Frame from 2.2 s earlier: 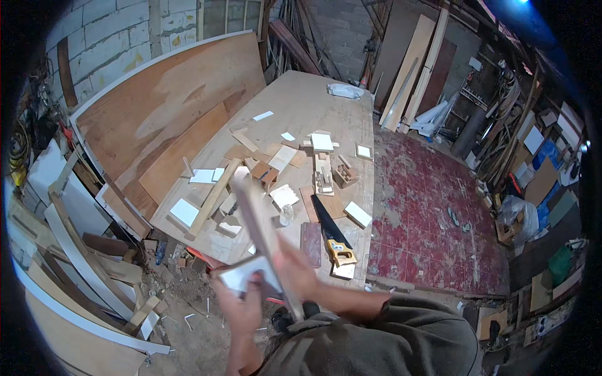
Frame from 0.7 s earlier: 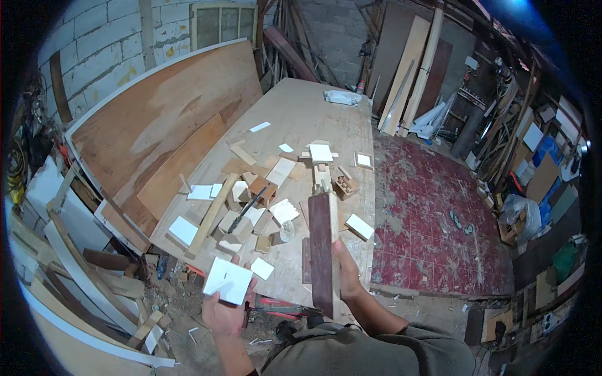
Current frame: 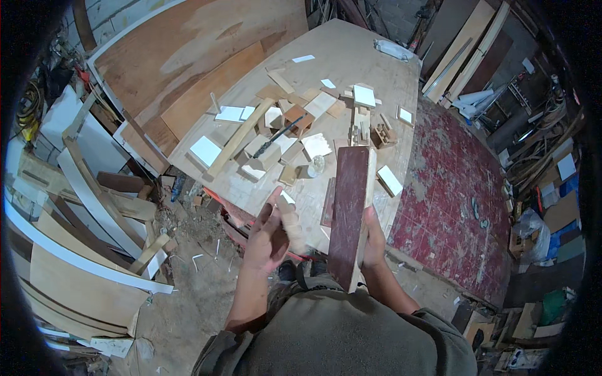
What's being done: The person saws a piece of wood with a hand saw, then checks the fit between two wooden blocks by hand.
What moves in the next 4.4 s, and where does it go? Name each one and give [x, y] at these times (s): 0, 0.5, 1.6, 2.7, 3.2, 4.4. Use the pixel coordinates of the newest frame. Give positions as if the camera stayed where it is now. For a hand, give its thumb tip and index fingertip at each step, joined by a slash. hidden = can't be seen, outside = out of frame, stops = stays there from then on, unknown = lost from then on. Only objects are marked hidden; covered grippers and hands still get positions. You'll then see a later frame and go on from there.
square wooden block with one white face: [290, 224] [313, 223] [288, 213] [277, 202] [282, 199] [272, 201]
long wooden sanding block with maroon sandpaper: [351, 216] [344, 219] [364, 194] [370, 161] [322, 191] [308, 201]
left hand: [271, 209]/[280, 191] [325, 224]/[303, 207] [285, 214]/[273, 204] [266, 200]/[260, 188] [284, 194]/[260, 182] [262, 192]/[254, 179]
right hand: [370, 205]/[346, 197] [349, 227]/[348, 193] [362, 205]/[370, 168] [376, 165]/[371, 142] [331, 208]/[324, 172] [320, 216]/[313, 178]

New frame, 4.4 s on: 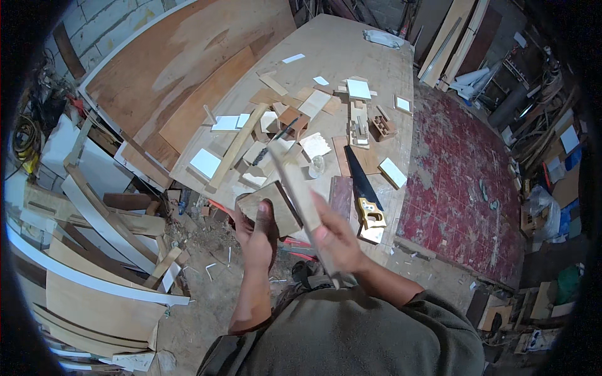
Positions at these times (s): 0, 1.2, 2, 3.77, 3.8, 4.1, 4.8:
square wooden block with one white face: [269, 211] [363, 205] [427, 260] [431, 240] [432, 241] [423, 224] [426, 245]
long wooden sanding block with maroon sandpaper: [303, 209] [419, 230] [455, 248] [465, 268] [464, 267] [446, 252] [454, 283]
left hand: [258, 204]/[250, 190] [372, 221]/[358, 202] [430, 244]/[436, 239] [432, 229]/[440, 234] [432, 235]/[439, 234] [427, 226]/[429, 215] [427, 243]/[430, 238]
right hand: [315, 224]/[306, 185] [429, 227]/[426, 203] [444, 265]/[459, 240] [441, 276]/[466, 264] [439, 276]/[463, 264] [416, 268]/[443, 253] [437, 289]/[460, 281]

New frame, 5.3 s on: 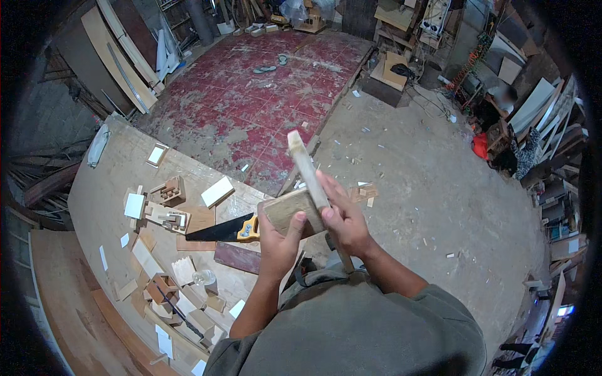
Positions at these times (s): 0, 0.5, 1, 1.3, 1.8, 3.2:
square wooden block with one white face: [293, 213] [275, 209] [289, 202] [287, 192] [295, 193] [300, 206]
long wooden sanding block with maroon sandpaper: [318, 197] [304, 193] [315, 174] [317, 176] [322, 152] [338, 213]
left hand: [298, 211]/[282, 199] [282, 206]/[263, 190] [299, 200]/[278, 184] [299, 191]/[278, 174] [298, 188]/[289, 176] [315, 204]/[297, 190]
right hand: [321, 212]/[317, 174] [317, 206]/[303, 174] [319, 193]/[318, 149] [320, 191]/[318, 151] [333, 151]/[317, 127] [341, 236]/[341, 193]

